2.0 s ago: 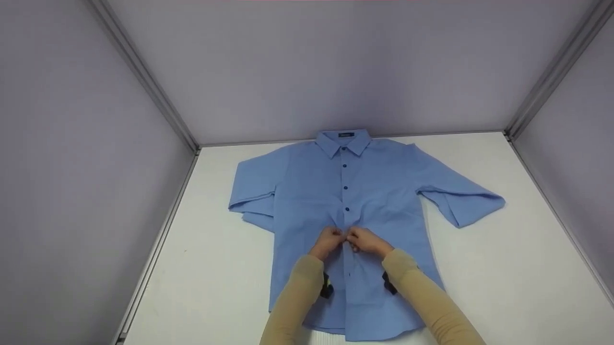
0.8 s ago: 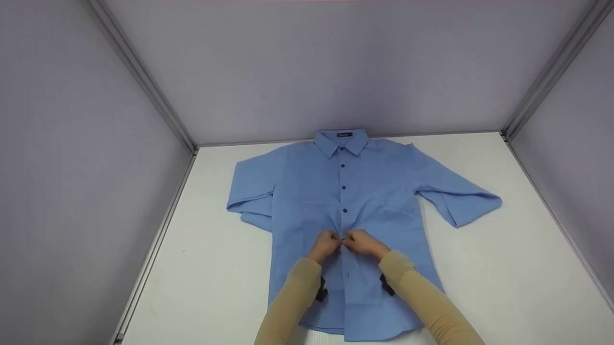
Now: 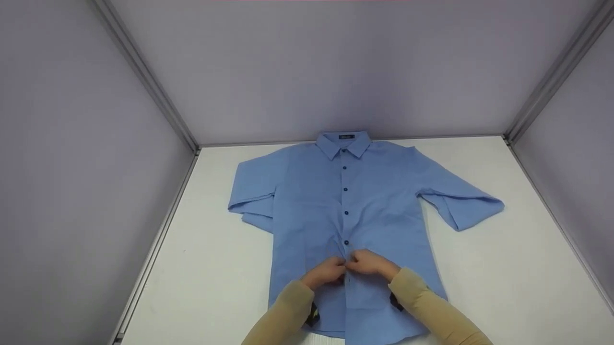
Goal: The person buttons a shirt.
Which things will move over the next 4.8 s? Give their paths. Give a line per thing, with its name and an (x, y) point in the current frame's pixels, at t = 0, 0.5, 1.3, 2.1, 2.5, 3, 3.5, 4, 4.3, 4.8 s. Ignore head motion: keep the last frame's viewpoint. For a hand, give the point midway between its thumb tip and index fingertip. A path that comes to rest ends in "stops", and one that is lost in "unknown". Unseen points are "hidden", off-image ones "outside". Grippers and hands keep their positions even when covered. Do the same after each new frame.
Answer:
left hand: (342, 270) (347, 264) (349, 284) (357, 273) (355, 268) (352, 278) (348, 280) stops
right hand: (351, 264) (356, 270) (360, 276) (368, 270) (366, 273) (360, 274) (357, 274) stops

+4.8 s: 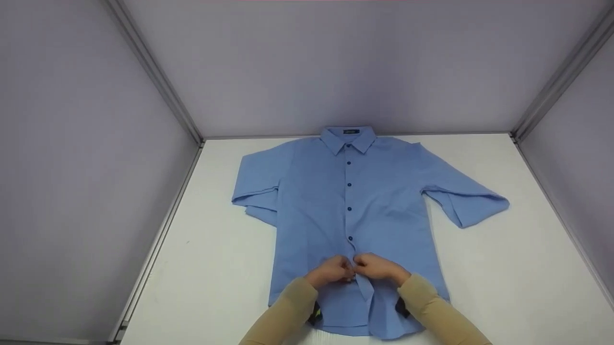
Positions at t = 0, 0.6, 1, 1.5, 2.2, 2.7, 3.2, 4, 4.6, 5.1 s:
left hand: (349, 275) (349, 275) (348, 277) (349, 276) (350, 273) (348, 271) (351, 268) (351, 287) (300, 252) (283, 218)
right hand: (357, 269) (356, 272) (355, 274) (354, 272) (355, 275) (354, 274) (357, 272) (354, 271) (403, 247) (420, 210)

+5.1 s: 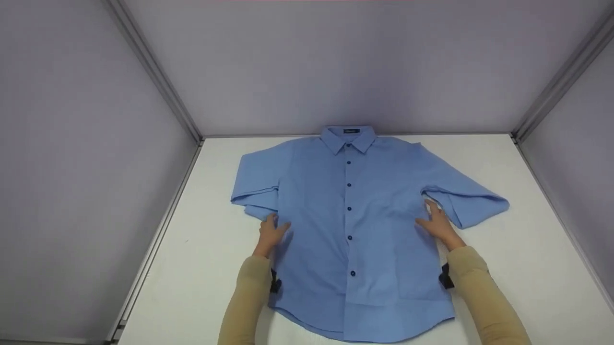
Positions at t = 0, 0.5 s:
left hand: (282, 218) (272, 197)
right hand: (420, 211) (421, 196)

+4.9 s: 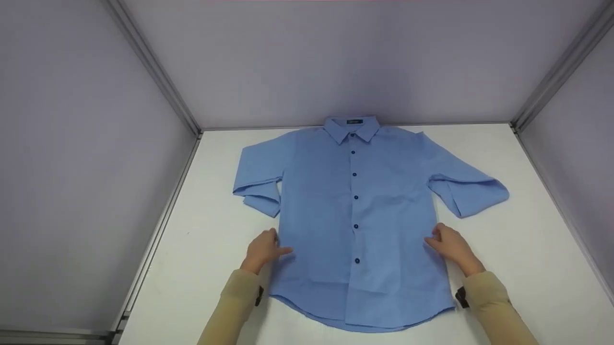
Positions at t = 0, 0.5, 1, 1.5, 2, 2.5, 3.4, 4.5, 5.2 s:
left hand: (285, 249) (323, 247) (290, 241) (325, 214) (316, 215) unknown
right hand: (427, 239) (380, 242) (418, 234) (365, 212) (377, 210) (418, 211) (363, 205) (416, 208) (371, 237)

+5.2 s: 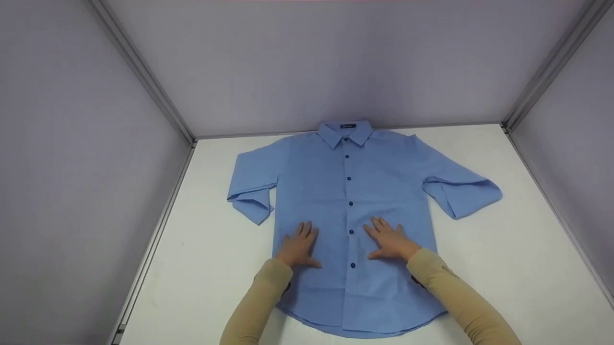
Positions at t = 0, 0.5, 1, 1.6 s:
left hand: (317, 247) (304, 256) unknown
right hand: (366, 241) (404, 240) (424, 237) (404, 213)

